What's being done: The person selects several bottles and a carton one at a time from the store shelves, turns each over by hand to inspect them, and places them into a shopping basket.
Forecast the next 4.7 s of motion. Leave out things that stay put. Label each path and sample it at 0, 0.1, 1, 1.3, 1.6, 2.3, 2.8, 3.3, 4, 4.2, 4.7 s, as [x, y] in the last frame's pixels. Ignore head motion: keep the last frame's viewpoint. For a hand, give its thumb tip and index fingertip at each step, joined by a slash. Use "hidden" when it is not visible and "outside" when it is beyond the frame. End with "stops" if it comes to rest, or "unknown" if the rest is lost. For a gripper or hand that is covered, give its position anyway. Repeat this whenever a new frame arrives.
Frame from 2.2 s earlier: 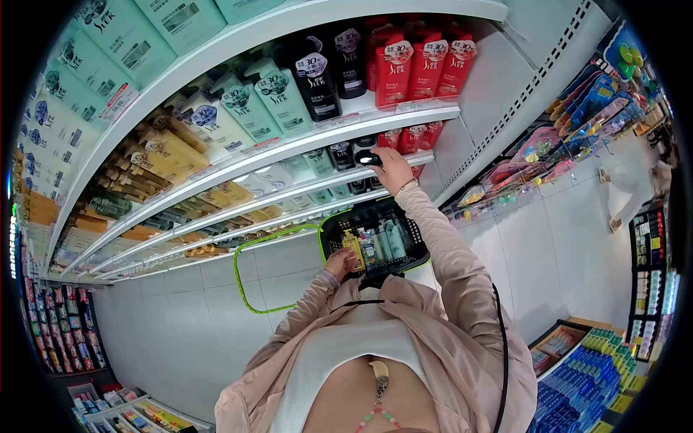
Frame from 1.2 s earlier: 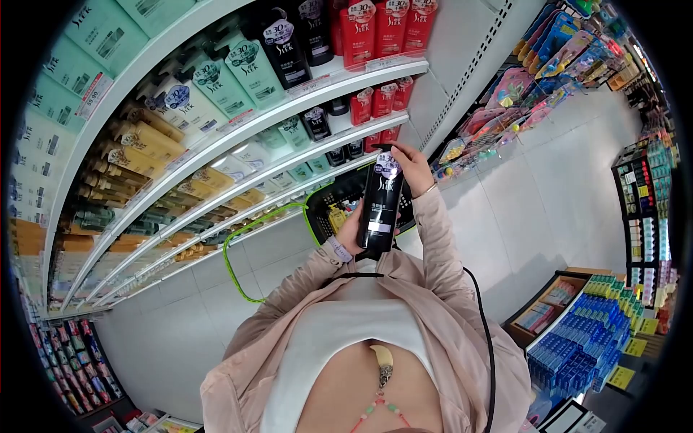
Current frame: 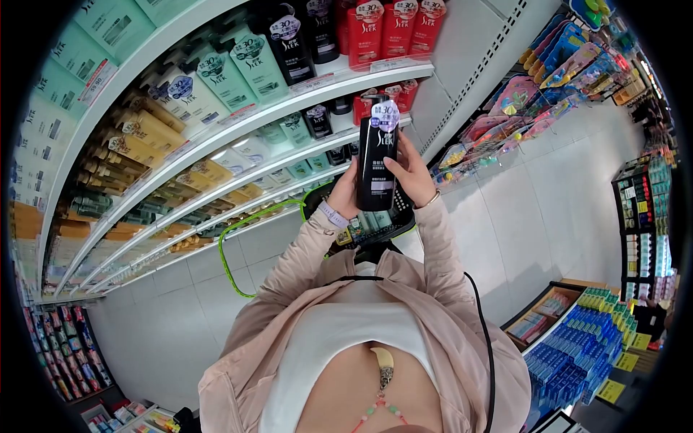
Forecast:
black pump bottle: [377, 158] [372, 142] [372, 117] [378, 114] [373, 117] [355, 164] [356, 216] [353, 249] [361, 240] [366, 236] [360, 222]
left hand: [353, 157]/[380, 158] [346, 144]/[374, 143] [377, 159]/[371, 122] [376, 152]/[373, 119] [366, 145]/[370, 118] [340, 137]/[335, 119] [338, 190]/[329, 180] [340, 236]/[337, 228] [343, 233]/[342, 224] [350, 233]/[352, 222] [352, 229]/[352, 216]
right hand: [388, 160]/[397, 130] [380, 165]/[392, 130] [422, 148]/[368, 142] [421, 147]/[371, 139] [417, 148]/[369, 140] [380, 176]/[350, 178] [361, 203]/[349, 208] [338, 226]/[332, 228] [348, 223]/[343, 225] [350, 224]/[351, 225] [359, 207]/[355, 212]

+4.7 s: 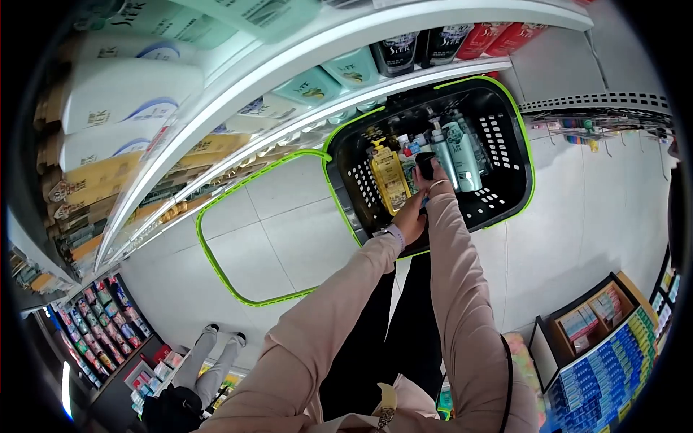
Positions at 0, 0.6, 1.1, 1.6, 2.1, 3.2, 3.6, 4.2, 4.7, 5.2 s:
black shopping basket with green handle: [429, 165] [429, 165] [430, 175] [410, 234] [340, 336] [187, 359] [189, 333] [141, 321] [124, 321] [138, 329]
left hand: [422, 213]/[426, 187] [406, 244]/[404, 223] [287, 297]/[275, 290] [275, 341]/[267, 332] [254, 364]/[255, 358] [189, 336]/[192, 332] [176, 316]/[180, 312] [170, 316]/[170, 306] [168, 311]/[170, 307] [197, 311]/[202, 307]
right hand: [432, 156]/[424, 162] [454, 186]/[442, 182] [400, 262]/[393, 259] [310, 355]/[315, 345] [259, 364]/[258, 344] [194, 342]/[201, 331] [190, 340]/[199, 329] [207, 327]/[215, 320] [149, 282]/[157, 270] [66, 224]/[59, 206]

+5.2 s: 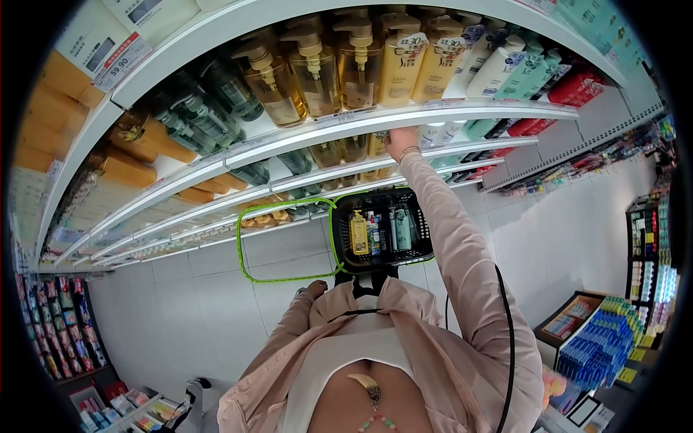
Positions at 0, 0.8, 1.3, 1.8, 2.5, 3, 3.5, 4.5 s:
gold pump bottle: [379, 143] [404, 189] [397, 215] [395, 223] [386, 205] [398, 181] [399, 189] [383, 196]
left hand: [326, 289]/[327, 288] [352, 194]/[365, 193] [375, 220]/[411, 223] [371, 229]/[409, 231] [368, 225]/[390, 218] [399, 256]/[367, 208] [397, 254]/[382, 216] [372, 260]/[357, 224]
right hand: [388, 141]/[390, 129] [418, 158]/[419, 139] [423, 186]/[404, 181] [421, 195]/[401, 193] [405, 211]/[404, 189] [423, 206]/[397, 196] [430, 211]/[401, 200] [411, 220]/[382, 208]

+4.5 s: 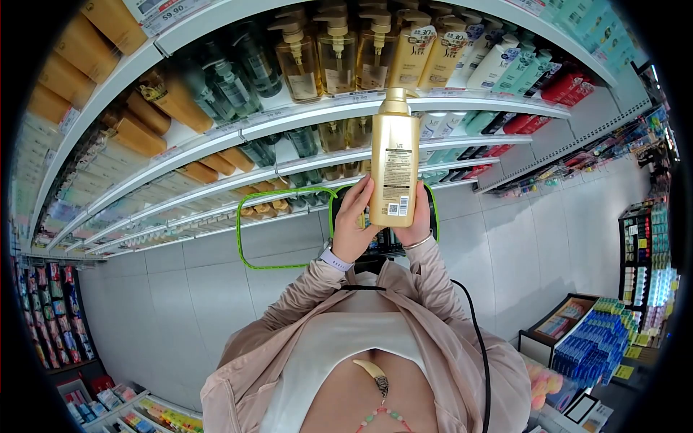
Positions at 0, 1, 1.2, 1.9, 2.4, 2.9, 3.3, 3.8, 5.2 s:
gold pump bottle: [394, 163] [391, 190] [398, 193] [380, 238] [375, 254] [355, 235] [359, 238] [370, 239] [370, 239]
black shopping basket with green handle: [383, 225] [383, 225] [383, 225] [383, 225] [383, 225] [383, 225] [383, 225] [383, 225] [346, 241]
left hand: [385, 218]/[375, 178] [359, 247]/[353, 205] [368, 248]/[359, 207] [378, 258]/[371, 237] [393, 236]/[387, 236] [379, 227]/[380, 228] [375, 234]/[371, 229] [356, 228]/[354, 218] [340, 313]/[347, 303]
right hand: [421, 182]/[394, 171] [399, 218]/[376, 203] [399, 224]/[381, 210] [385, 240]/[386, 231] [389, 248]/[398, 241] [380, 241]/[384, 228] [373, 246]/[378, 238] [378, 249]/[377, 248] [288, 244]/[274, 255]

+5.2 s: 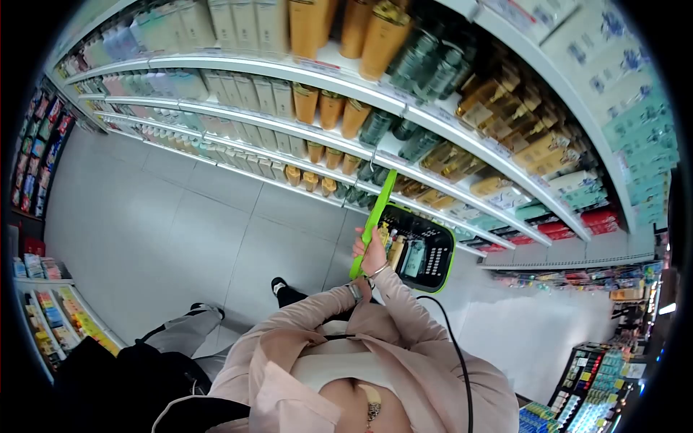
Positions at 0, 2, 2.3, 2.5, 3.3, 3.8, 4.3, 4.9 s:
tall cream rectangular pump bottle: [284, 100] [284, 100] [284, 100] [284, 100] [284, 100] hidden hidden [266, 104]
black shopping basket with green handle: [412, 249] hidden [289, 218] [270, 214] [226, 183] [216, 173] [216, 171] [232, 183]

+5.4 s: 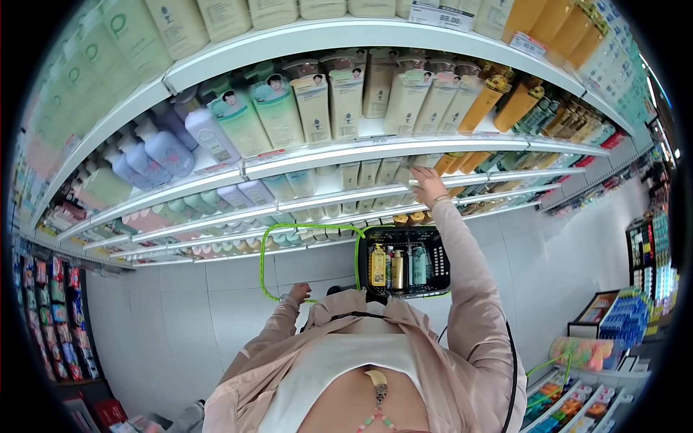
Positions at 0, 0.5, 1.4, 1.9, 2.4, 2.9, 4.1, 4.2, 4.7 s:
tall cream rectangular pump bottle: [418, 179] [402, 244] [390, 238] [405, 239] [406, 232] [446, 200] [462, 215] stops
left hand: [309, 287]/[311, 286] [382, 249]/[402, 253] [372, 252]/[399, 248] [387, 249]/[412, 248] [386, 247]/[405, 245] [428, 254]/[419, 212] [443, 286]/[413, 233] stops
right hand: [417, 190]/[412, 169] [418, 193]/[417, 185] [405, 227]/[406, 204] [422, 227]/[424, 206] [415, 244]/[421, 220] [438, 244]/[438, 217] [470, 246]/[447, 220] stops

